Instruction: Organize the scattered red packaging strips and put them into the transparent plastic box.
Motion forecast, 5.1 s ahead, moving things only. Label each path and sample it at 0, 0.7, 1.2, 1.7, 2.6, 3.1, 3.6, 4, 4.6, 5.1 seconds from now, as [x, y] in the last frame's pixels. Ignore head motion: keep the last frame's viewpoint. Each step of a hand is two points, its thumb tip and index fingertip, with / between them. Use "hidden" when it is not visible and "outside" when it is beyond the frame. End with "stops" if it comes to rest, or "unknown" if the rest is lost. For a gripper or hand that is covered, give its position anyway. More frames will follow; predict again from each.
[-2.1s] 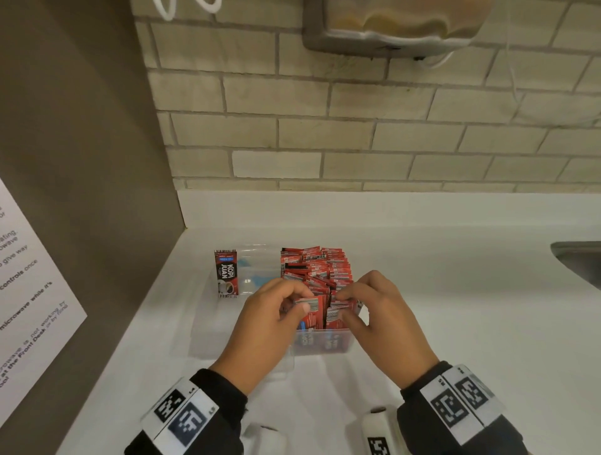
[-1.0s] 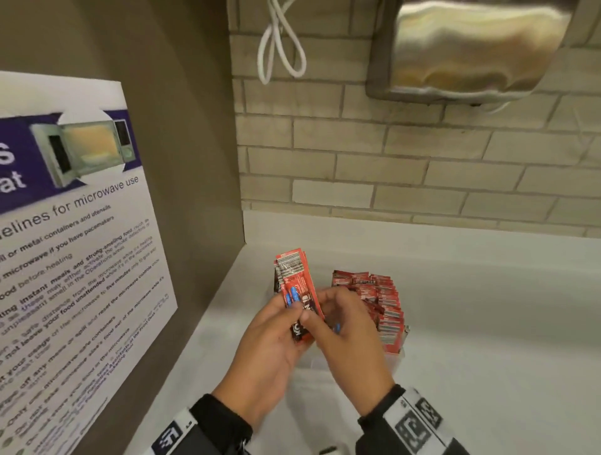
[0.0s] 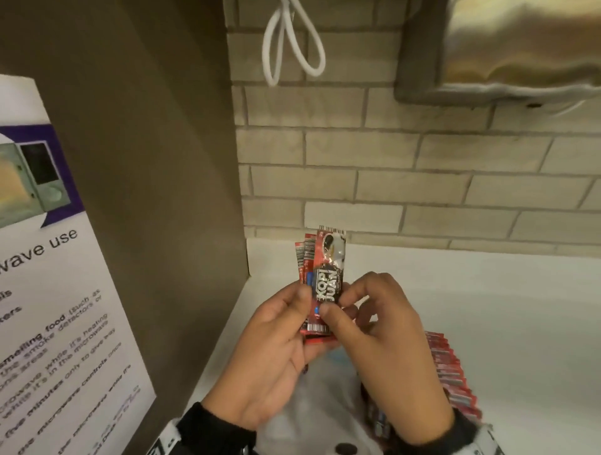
small bunch of red coffee sachets: [310, 281] [286, 288] [304, 283] [202, 231] [252, 268] [294, 276] [288, 293] [282, 290] [286, 295] [254, 264]
red Kopi Juan coffee sachet: [326, 280] [319, 313] [312, 365] [301, 350] [295, 356] stops
red Kopi Juan coffee sachet: hidden hidden hidden hidden hidden hidden [300, 282] [306, 325] [305, 343] [298, 340]
left hand: [308, 290]/[334, 283] [306, 328]/[304, 294] [326, 310]/[316, 294] [222, 234]/[229, 239] [253, 278]/[271, 267] [294, 294]/[312, 272] [303, 307]/[325, 273] [295, 320]/[306, 296] [318, 320]/[306, 303] [281, 268]/[276, 275]
right hand: [320, 310]/[336, 311] [343, 296]/[334, 285] [301, 335]/[301, 322] [314, 324]/[305, 330] [316, 310]/[318, 304] [304, 322]/[310, 302] [303, 318]/[284, 318] [332, 309]/[321, 274] [305, 323]/[309, 323] [313, 315]/[310, 309]

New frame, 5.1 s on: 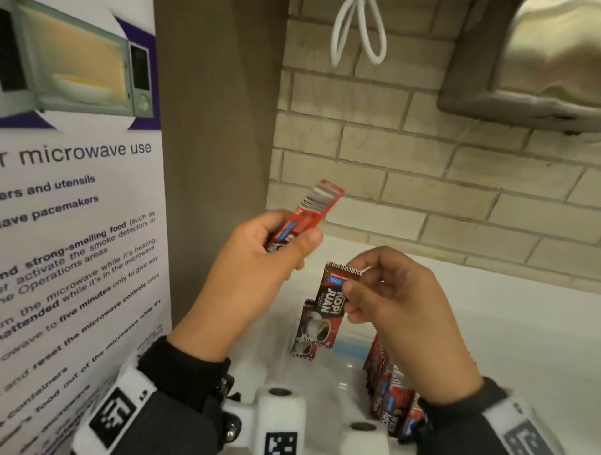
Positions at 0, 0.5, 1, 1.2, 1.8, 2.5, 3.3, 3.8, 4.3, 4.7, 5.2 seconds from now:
small bunch of red coffee sachets: [300, 220] [278, 189] [292, 193] [283, 214] [328, 269] [314, 332] [311, 338] stops
red Kopi Juan coffee sachet: [330, 304] [316, 339] [307, 335] [307, 334] hidden hidden hidden hidden hidden hidden hidden
left hand: [326, 228]/[320, 234] [302, 208]/[305, 202] [309, 218]/[313, 211] [283, 223]/[302, 212] [329, 296]/[338, 277] [316, 313]/[334, 307] [310, 319]/[306, 298] [312, 321]/[323, 308] [421, 404]/[446, 387] outside/[498, 398] outside/[505, 426]
right hand: [344, 286]/[343, 278] [333, 321]/[325, 321] [317, 319]/[340, 304] [326, 299]/[338, 293] [372, 263]/[377, 217] [424, 258]/[424, 249] [458, 258]/[457, 251] [485, 255]/[487, 251] [495, 291]/[497, 282] [565, 279]/[562, 267] outside

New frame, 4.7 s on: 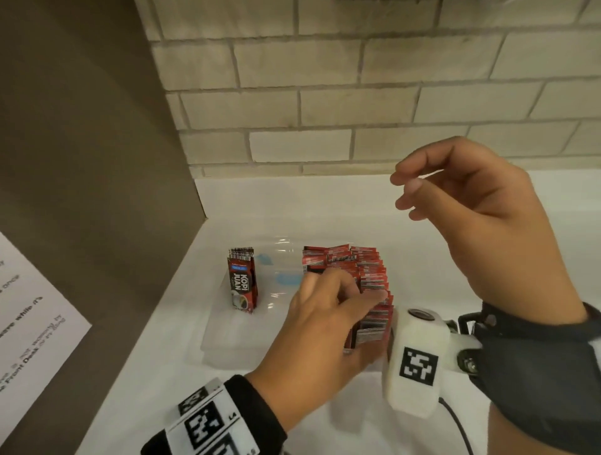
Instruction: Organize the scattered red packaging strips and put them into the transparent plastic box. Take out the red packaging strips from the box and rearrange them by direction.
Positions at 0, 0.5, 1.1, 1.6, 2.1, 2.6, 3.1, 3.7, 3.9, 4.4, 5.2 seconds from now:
thick bunch of red coffee sachets: [371, 328] [377, 330] [377, 329] [358, 310] [252, 272] [239, 240] [216, 236] [194, 237] [196, 236] [175, 217] [48, 212]
red Kopi Juan coffee sachet: hidden hidden hidden hidden hidden hidden [230, 230] [238, 236] [244, 245] [259, 240] [216, 302]
left hand: [389, 346]/[389, 296] [387, 341]/[396, 317] [382, 326]/[393, 320] [369, 281]/[372, 275] [251, 229]/[252, 214] [249, 252]/[275, 230] [237, 239]/[242, 214] [229, 238]/[231, 215] [229, 240]/[232, 221] [205, 239]/[197, 213] [96, 234]/[78, 205]
right hand: [406, 182]/[397, 172] [450, 170]/[447, 156] [464, 172]/[455, 160] [478, 167]/[476, 153] [229, 310]/[228, 253] [220, 273]/[241, 240] [232, 264]/[253, 225] [241, 279]/[244, 258] [254, 261]/[248, 233] [255, 246]/[282, 192] [249, 275]/[241, 272]

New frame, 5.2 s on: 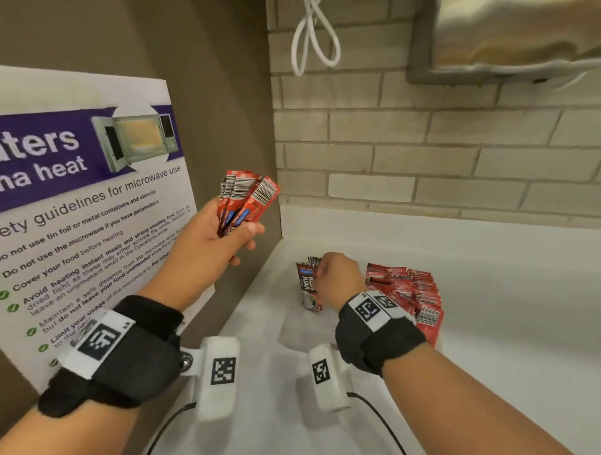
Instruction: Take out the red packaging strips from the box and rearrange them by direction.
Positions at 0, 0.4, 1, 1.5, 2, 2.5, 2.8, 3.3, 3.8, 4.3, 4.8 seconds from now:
thick bunch of red coffee sachets: [242, 205] [253, 214] [254, 225] [264, 246] [258, 296] [244, 323] [255, 311] [239, 335] [230, 343] [231, 347] [234, 349]
red Kopi Juan coffee sachet: [308, 283] [313, 285] [313, 286] [311, 288] [308, 325] [300, 339] [315, 370] stops
left hand: [259, 221]/[257, 203] [266, 230]/[267, 215] [267, 237]/[268, 221] [273, 256]/[275, 245] [284, 315]/[269, 310] [255, 323]/[268, 309] [263, 310]/[273, 294] [248, 336]/[257, 322] [240, 345]/[250, 331] [241, 350]/[251, 335] [243, 352]/[253, 336]
right hand: [324, 276]/[317, 274] [322, 288]/[328, 282] [317, 299]/[322, 298] [308, 306]/[314, 307] [303, 344]/[310, 342] [313, 330]/[305, 318] [329, 312]/[325, 292] [313, 325]/[309, 306] [312, 326]/[340, 280] [303, 338]/[326, 283] [309, 327]/[342, 291]

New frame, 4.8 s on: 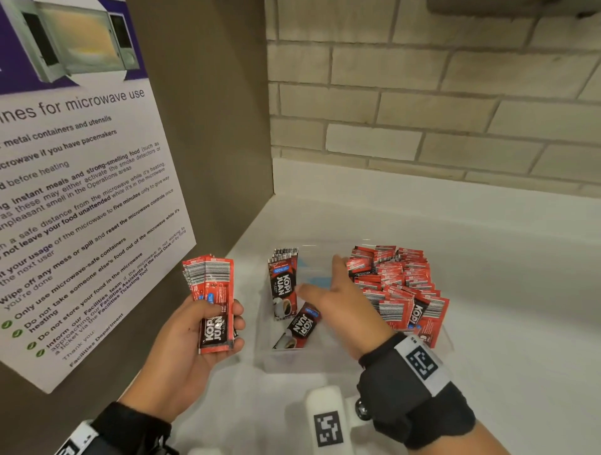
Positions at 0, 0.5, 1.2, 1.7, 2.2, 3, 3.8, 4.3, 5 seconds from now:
thick bunch of red coffee sachets: [213, 303] [204, 306] [208, 310] [294, 284] [317, 284] [316, 284] [335, 268] [331, 274] [317, 258]
left hand: [223, 306]/[234, 291] [214, 308]/[226, 293] [219, 313]/[231, 298] [314, 291]/[320, 269] [334, 293]/[344, 270] [334, 290]/[341, 269] [354, 267]/[360, 250] [350, 273]/[357, 257] [334, 259]/[342, 243]
right hand: [294, 285]/[332, 250] [302, 279]/[349, 245] [292, 293]/[314, 250] [317, 289]/[334, 244] [347, 257]/[318, 235] [340, 276]/[340, 261] [355, 255]/[346, 257] [355, 260]/[334, 252] [357, 245]/[336, 238]

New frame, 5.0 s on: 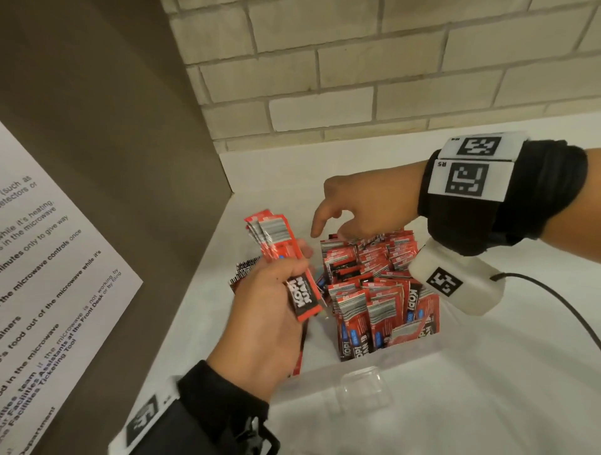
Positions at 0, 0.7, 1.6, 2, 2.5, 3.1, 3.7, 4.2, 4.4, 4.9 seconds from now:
thick bunch of red coffee sachets: [286, 265] [62, 191] [91, 206] [96, 214] [111, 223] [110, 220] [100, 223] [107, 227] [105, 233] [112, 238]
red Kopi Juan coffee sachet: hidden [282, 361] [284, 338] [292, 319] [265, 322] [265, 313] [267, 297] [269, 296] [266, 294] [260, 300]
left hand: [306, 260]/[311, 239] [105, 201]/[120, 164] [132, 229]/[140, 193] [141, 235]/[149, 198] [148, 240]/[155, 206] [146, 236]/[151, 198] [150, 245]/[151, 201] [147, 249]/[158, 203] [154, 256]/[159, 207] [161, 254]/[164, 209]
right hand: [329, 235]/[305, 232] [277, 355]/[273, 356] [282, 362]/[290, 368] [306, 341]/[303, 328] [276, 337]/[272, 331] [267, 347]/[269, 336] [259, 324]/[266, 313] [257, 318]/[266, 309] [259, 307]/[267, 301] [267, 325]/[268, 325]

